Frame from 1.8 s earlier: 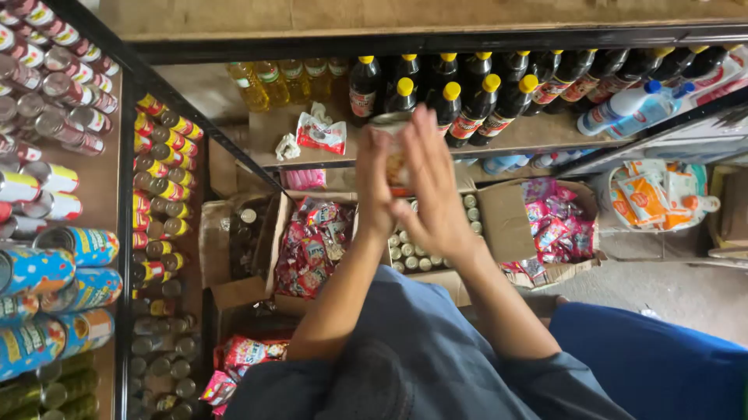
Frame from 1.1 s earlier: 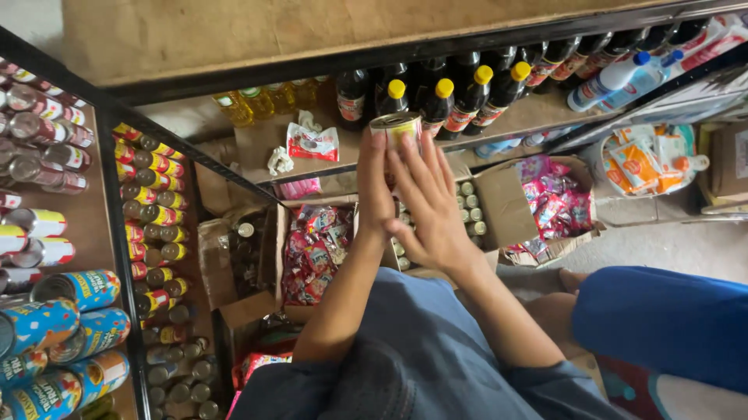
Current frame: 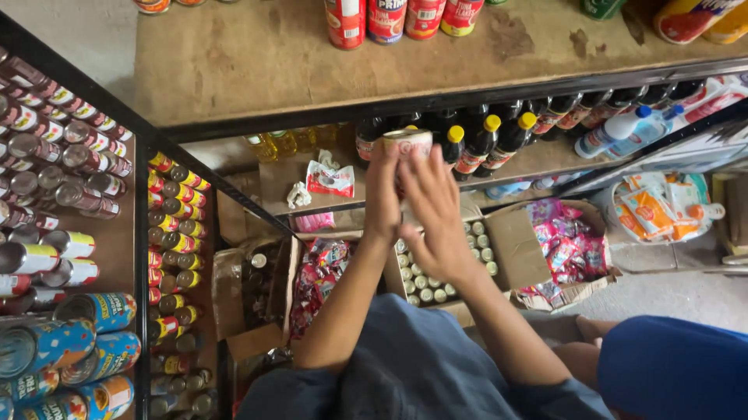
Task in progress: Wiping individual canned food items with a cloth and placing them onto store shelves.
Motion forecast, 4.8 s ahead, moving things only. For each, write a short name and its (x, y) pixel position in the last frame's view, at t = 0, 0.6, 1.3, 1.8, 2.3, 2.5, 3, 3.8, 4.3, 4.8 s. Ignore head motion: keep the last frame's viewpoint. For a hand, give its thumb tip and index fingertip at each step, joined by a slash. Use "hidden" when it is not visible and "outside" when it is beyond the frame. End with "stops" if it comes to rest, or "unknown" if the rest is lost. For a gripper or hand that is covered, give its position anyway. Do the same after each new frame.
white Century tuna can: (408, 166) (405, 171) (398, 175) (392, 165) (406, 176) (407, 171) (407, 172) (411, 174) (409, 178) (394, 173)
small white wiping cloth: (407, 149) (415, 143) (425, 136) (399, 147) (408, 149) (412, 150) (424, 151) (431, 184) (417, 165) (394, 195)
left hand: (397, 144)/(411, 136) (389, 148)/(413, 140) (388, 149)/(412, 143) (380, 142)/(382, 132) (386, 158)/(407, 148) (391, 158)/(411, 153) (422, 168)/(414, 159) (407, 160)/(410, 146) (375, 160)/(406, 144) (366, 165)/(399, 147)
right hand: (401, 234)/(403, 168) (406, 218)/(411, 143) (407, 231)/(410, 150) (395, 230)/(388, 175) (426, 173)/(410, 163) (398, 215)/(408, 132) (428, 172)/(414, 117) (429, 186)/(418, 190) (423, 170)/(405, 169) (401, 207)/(394, 212)

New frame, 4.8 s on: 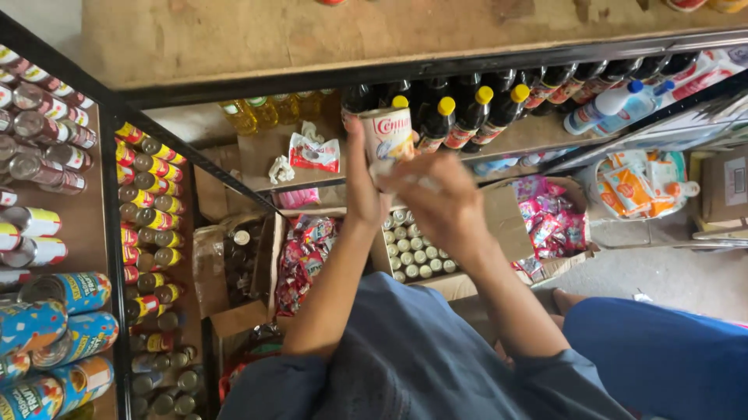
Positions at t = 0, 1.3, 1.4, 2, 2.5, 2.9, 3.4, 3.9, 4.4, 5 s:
white Century tuna can: (390, 146) (404, 156) (386, 138) (422, 156) (402, 143) (395, 141) (407, 154) (422, 172) (417, 166) (410, 157)
small white wiping cloth: (392, 173) (412, 141) (386, 183) (431, 123) (398, 170) (389, 181) (420, 178) (460, 121) (433, 163) (448, 168)
left hand: (360, 137)/(396, 117) (381, 115)/(418, 147) (351, 105)/(412, 117) (408, 126)/(432, 107) (384, 121)/(403, 106) (365, 118)/(409, 115) (392, 121)/(413, 126) (432, 185)/(442, 147) (458, 183)/(438, 141) (438, 161)/(424, 129)
right hand: (398, 186)/(391, 191) (429, 152)/(421, 161) (399, 189)/(389, 189) (442, 129)/(436, 126) (409, 176)/(400, 169) (395, 191)/(390, 176) (415, 172)/(418, 161) (462, 128)/(469, 110) (448, 150)/(436, 148) (453, 166)/(449, 162)

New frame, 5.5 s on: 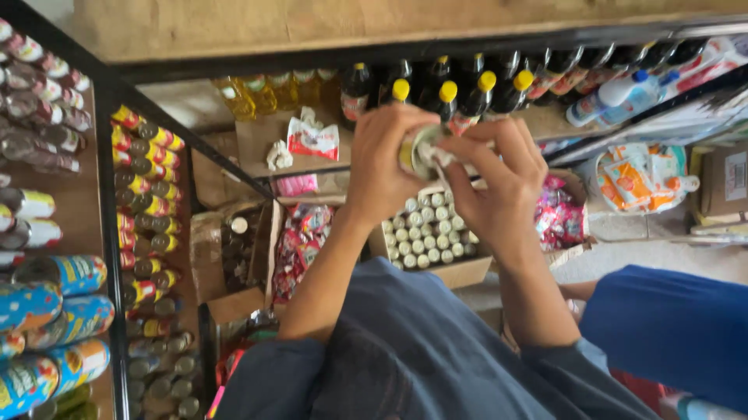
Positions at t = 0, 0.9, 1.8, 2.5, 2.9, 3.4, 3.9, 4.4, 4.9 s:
white Century tuna can: (416, 152) (401, 157) (373, 131) (391, 132) (389, 131) (401, 139) (439, 128) (595, 193) (694, 264)
small white wiping cloth: (437, 159) (425, 148) (458, 138) (409, 146) (404, 159) (426, 138) (455, 158) (616, 228) (731, 303)
left hand: (455, 150)/(441, 122) (431, 145)/(420, 124) (404, 132)/(385, 103) (382, 108)/(420, 111) (375, 107)/(406, 113) (391, 114)/(424, 123) (430, 101)/(468, 116) (603, 169)/(617, 196) (704, 239)/(727, 276)
right hand: (454, 147)/(440, 145) (432, 136)/(429, 132) (461, 137)/(466, 132) (405, 168)/(409, 149) (419, 160)/(404, 162) (442, 137)/(421, 144) (482, 159)/(459, 166) (640, 238)/(615, 232) outside/(727, 303)

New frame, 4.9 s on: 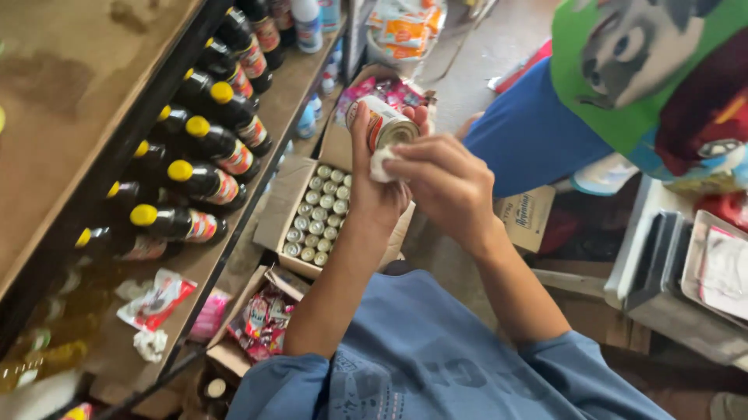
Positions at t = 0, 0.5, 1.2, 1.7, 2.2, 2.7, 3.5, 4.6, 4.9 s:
white Century tuna can: (381, 126) (413, 130) (328, 202) (317, 207) (310, 206) (313, 208) hidden hidden hidden
small white wiping cloth: (383, 165) (434, 142) (382, 184) hidden hidden hidden (179, 188) (7, 303) (13, 296)
left hand: (362, 107)/(403, 110) (400, 110)/(433, 116) (350, 188)/(322, 186) (328, 210)/(309, 198) (316, 212)/(304, 201) (313, 213)/(307, 204) (177, 225)/(158, 220) outside outside
right hand: (401, 159)/(382, 167) (448, 136)/(433, 143) (386, 183)/(369, 179) (332, 220)/(330, 218) (317, 222)/(314, 212) (320, 209)/(317, 207) (189, 197)/(162, 184) (23, 301)/outside (26, 295)/outside

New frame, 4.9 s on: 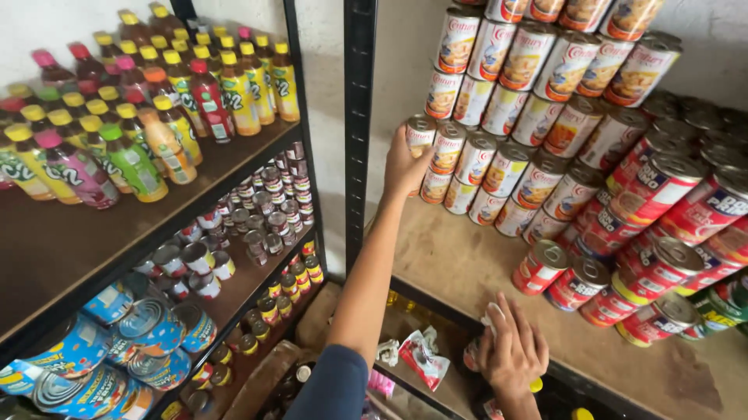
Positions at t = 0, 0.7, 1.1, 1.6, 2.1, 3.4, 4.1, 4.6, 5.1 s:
small white wiping cloth: (492, 317) (566, 335) outside hidden hidden hidden outside outside outside
white Century tuna can: (420, 140) (499, 299) outside outside outside outside outside outside outside
left hand: (433, 147)/(414, 121) (501, 309)/(492, 267) outside outside outside outside outside outside outside
right hand: (494, 327)/(491, 305) (548, 338)/(547, 330) outside outside outside outside outside outside outside

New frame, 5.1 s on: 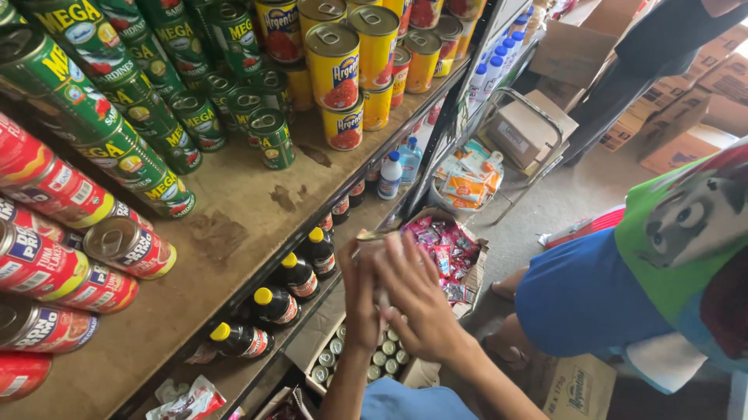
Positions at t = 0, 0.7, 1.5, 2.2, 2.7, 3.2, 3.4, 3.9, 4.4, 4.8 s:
small white wiping cloth: (382, 297) (382, 291) (334, 302) (310, 338) (364, 347) outside outside outside outside outside
white Century tuna can: (374, 266) (381, 258) (340, 297) (317, 292) (369, 340) (424, 405) (434, 404) outside outside (473, 413)
left hand: (366, 261)/(365, 240) (368, 247)/(374, 228) (317, 287)/(337, 262) (296, 289)/(317, 261) (356, 337)/(355, 295) (423, 394)/(414, 347) outside/(403, 357) (432, 413)/(426, 356) outside/(434, 370) (424, 409)/(426, 366)
right hand: (385, 311)/(379, 256) (382, 306)/(376, 251) (333, 322)/(333, 259) (313, 354)/(305, 296) (373, 366)/(360, 299) outside/(413, 372) outside/(414, 412) outside/(447, 386) outside outside

